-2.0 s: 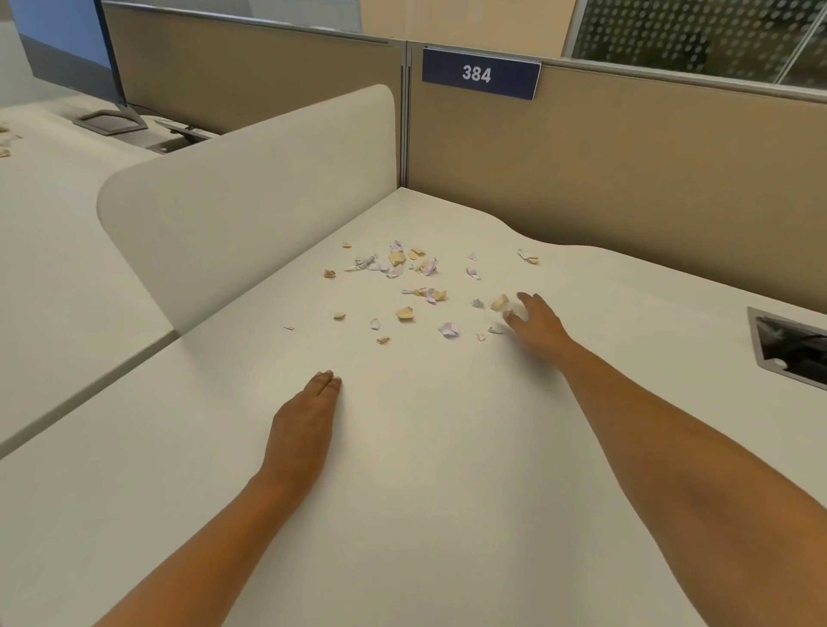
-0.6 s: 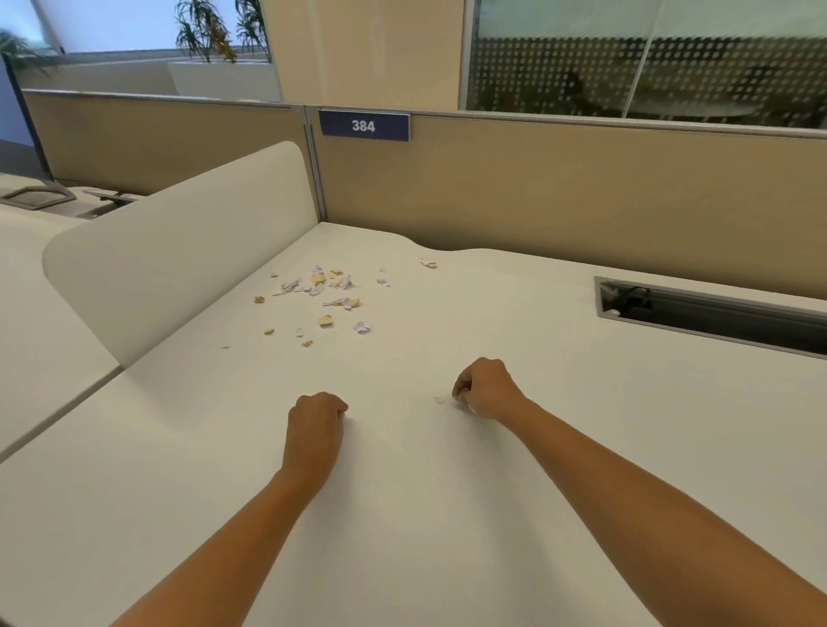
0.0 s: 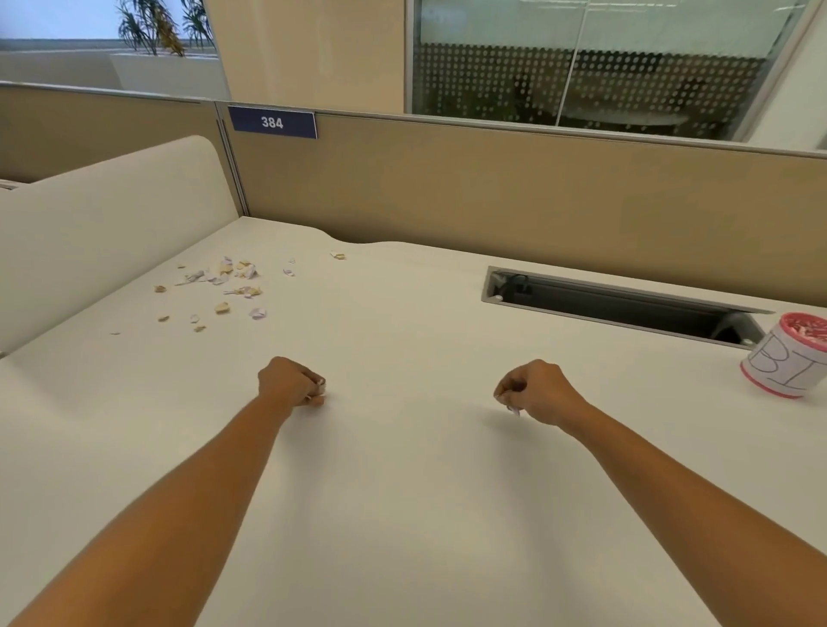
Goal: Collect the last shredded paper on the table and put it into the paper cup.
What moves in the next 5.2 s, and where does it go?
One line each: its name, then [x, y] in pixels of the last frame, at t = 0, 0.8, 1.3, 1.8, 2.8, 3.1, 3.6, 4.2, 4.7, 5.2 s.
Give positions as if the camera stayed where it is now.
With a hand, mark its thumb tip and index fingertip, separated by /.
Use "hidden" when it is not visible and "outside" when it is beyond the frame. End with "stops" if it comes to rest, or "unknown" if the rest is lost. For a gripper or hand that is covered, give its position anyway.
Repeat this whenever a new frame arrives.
small bunch of white and tan paper scraps: [514, 410] [553, 433] [594, 425] [769, 406] outside [823, 335] hidden hidden hidden hidden
small bunch of white paper scraps: [320, 390] [318, 379] [384, 396] [621, 372] [798, 321] hidden hidden hidden hidden hidden
left hand: [321, 396]/[322, 388] [308, 373]/[315, 372] [381, 393]/[386, 395] [634, 366]/[614, 363] [811, 306]/[788, 300] [812, 304]/[800, 304] [772, 314]/[758, 314] [769, 316]/[758, 318] [709, 348]/[691, 350] [440, 356]/[443, 352]
right hand: [510, 398]/[499, 399] [553, 418]/[539, 422] [592, 410]/[580, 410] [766, 388]/[748, 385] outside outside [787, 333]/[782, 328] [785, 330]/[781, 327] [793, 324]/[777, 321] [500, 368]/[490, 366]

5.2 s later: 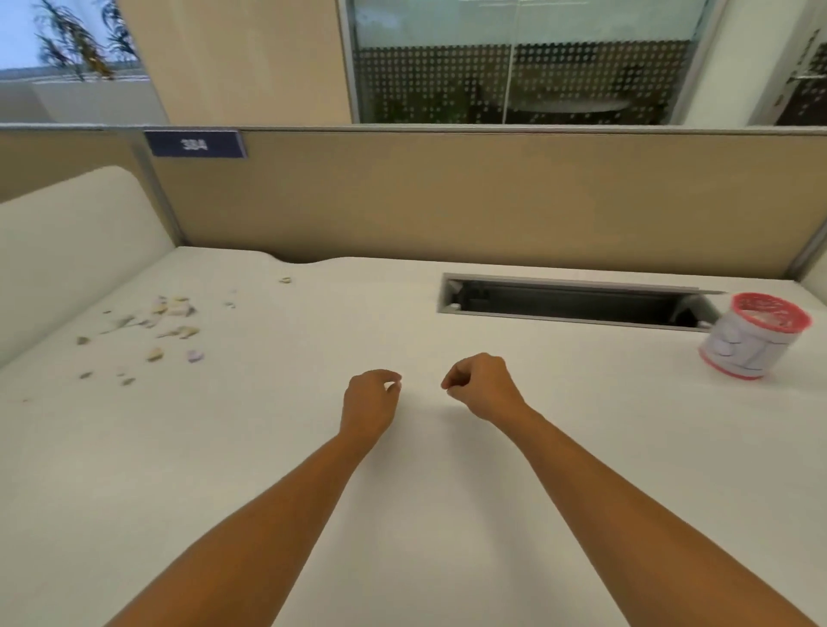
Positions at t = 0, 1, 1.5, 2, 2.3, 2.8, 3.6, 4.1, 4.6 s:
bunch of lilac and tan paper scraps: [181, 332] [181, 332] [178, 331] [165, 338] [180, 354] [191, 375] [300, 412] [547, 404] [773, 311]
few tan and white paper scraps: [123, 374] [123, 374] hidden hidden hidden hidden [154, 427] [457, 405] [664, 341]
left hand: [392, 381]/[396, 375] [115, 374]/[91, 362] [147, 373]/[161, 343] [138, 381]/[151, 360] [127, 388]/[142, 369] [108, 398]/[123, 400] [160, 423]/[157, 409] [458, 401]/[456, 388] [668, 325]/[654, 322]
right hand: [455, 387]/[445, 386] [255, 378]/[251, 379] [184, 344]/[189, 331] [169, 342]/[167, 339] [192, 360]/[185, 354] [196, 375]/[199, 386] [310, 407]/[305, 410] [560, 403]/[550, 400] [781, 311]/[770, 306]

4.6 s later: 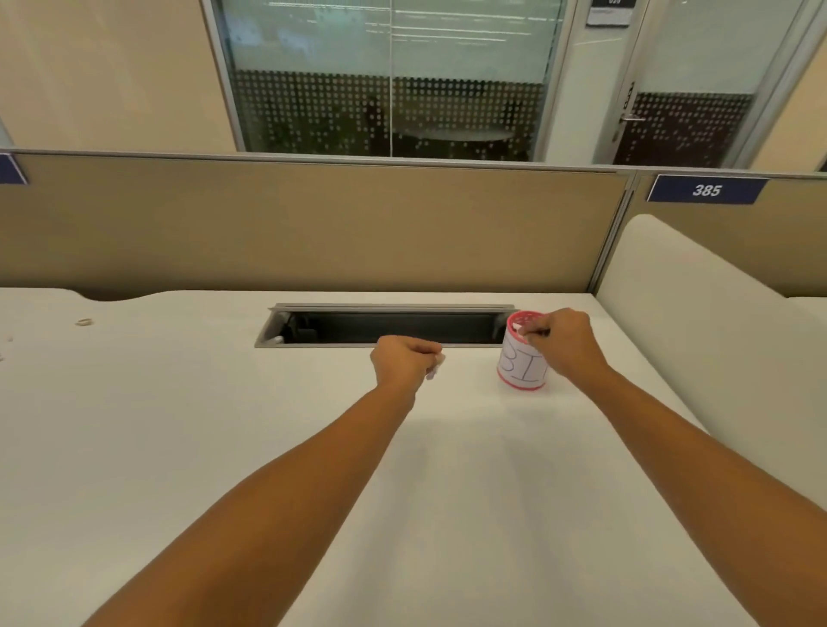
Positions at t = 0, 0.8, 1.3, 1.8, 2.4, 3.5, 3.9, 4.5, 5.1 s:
bunch of lilac and tan paper scraps: [522, 330] [537, 313] [533, 333] [533, 333] hidden hidden hidden hidden hidden
few tan and white paper scraps: [434, 365] [525, 312] hidden hidden hidden hidden hidden hidden hidden
left hand: [437, 349]/[431, 346] [527, 304]/[525, 305] [520, 307]/[521, 298] [500, 319]/[502, 315] [500, 316]/[502, 316] [80, 422]/[94, 410] outside outside outside
right hand: [526, 330]/[524, 325] [544, 302]/[535, 302] [540, 301]/[533, 298] [474, 403]/[465, 390] [536, 325]/[528, 317] [176, 434]/[162, 436] outside outside outside

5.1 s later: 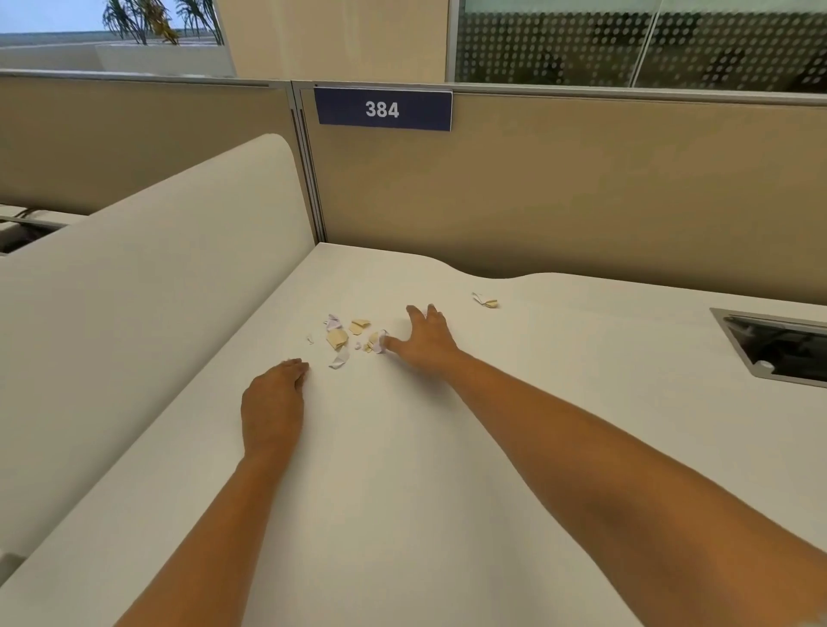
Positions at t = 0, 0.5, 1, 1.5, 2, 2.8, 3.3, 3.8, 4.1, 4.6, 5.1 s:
clump of shredded paper: [375, 343] [417, 375] [473, 417] [549, 475] outside outside outside outside hidden hidden hidden
bunch of white paper strips: hidden hidden [299, 427] [421, 490] outside outside outside hidden hidden hidden hidden
left hand: [293, 373]/[298, 362] [291, 379]/[300, 369] [304, 423]/[309, 406] [425, 487]/[416, 464] [821, 569]/[805, 540] outside outside outside outside outside outside
right hand: [378, 336]/[410, 306] [323, 367]/[326, 346] [396, 405]/[380, 407] [555, 471]/[535, 471] outside outside outside outside outside outside outside

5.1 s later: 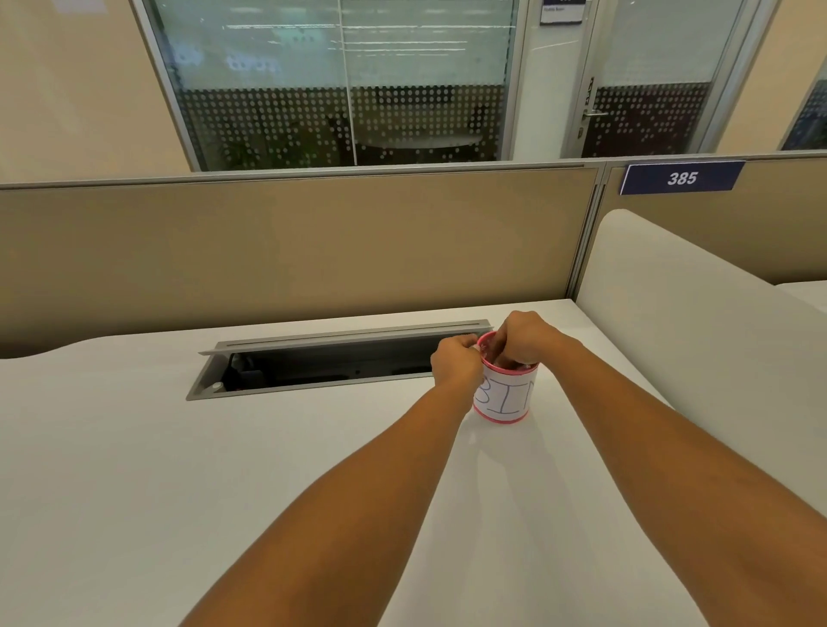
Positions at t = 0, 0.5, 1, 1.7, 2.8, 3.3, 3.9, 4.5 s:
left hand: [477, 348]/[476, 339] [413, 400]/[412, 389] [81, 524]/[102, 501] outside outside outside outside outside
right hand: [490, 353]/[494, 345] [485, 342]/[478, 340] [191, 516]/[182, 515] outside outside outside outside outside

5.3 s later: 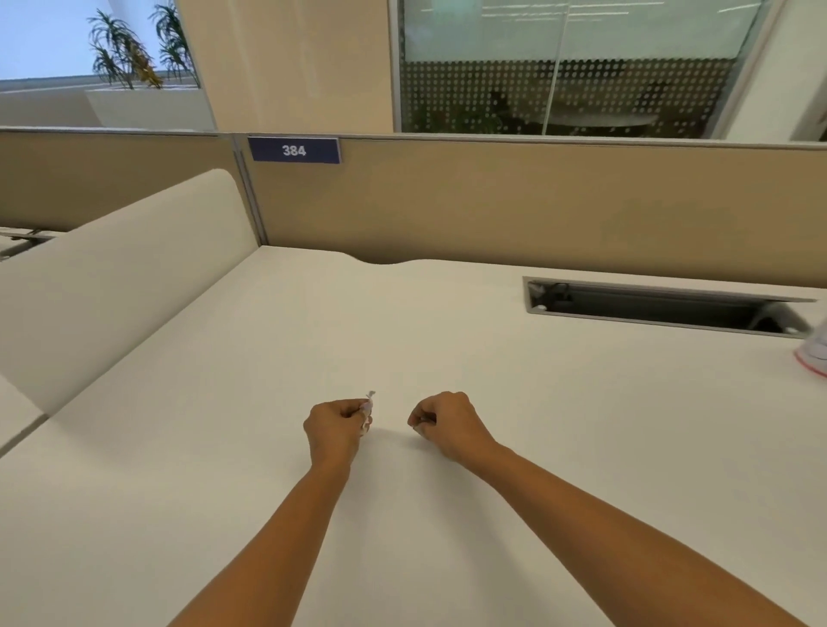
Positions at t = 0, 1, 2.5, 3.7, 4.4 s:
cluster of tan and lilac paper pieces: [367, 410] [818, 368] outside outside hidden
left hand: [366, 405]/[375, 411] outside/[812, 356] outside outside outside/[821, 306]
right hand: [424, 422]/[411, 424] outside outside outside outside/[826, 313]

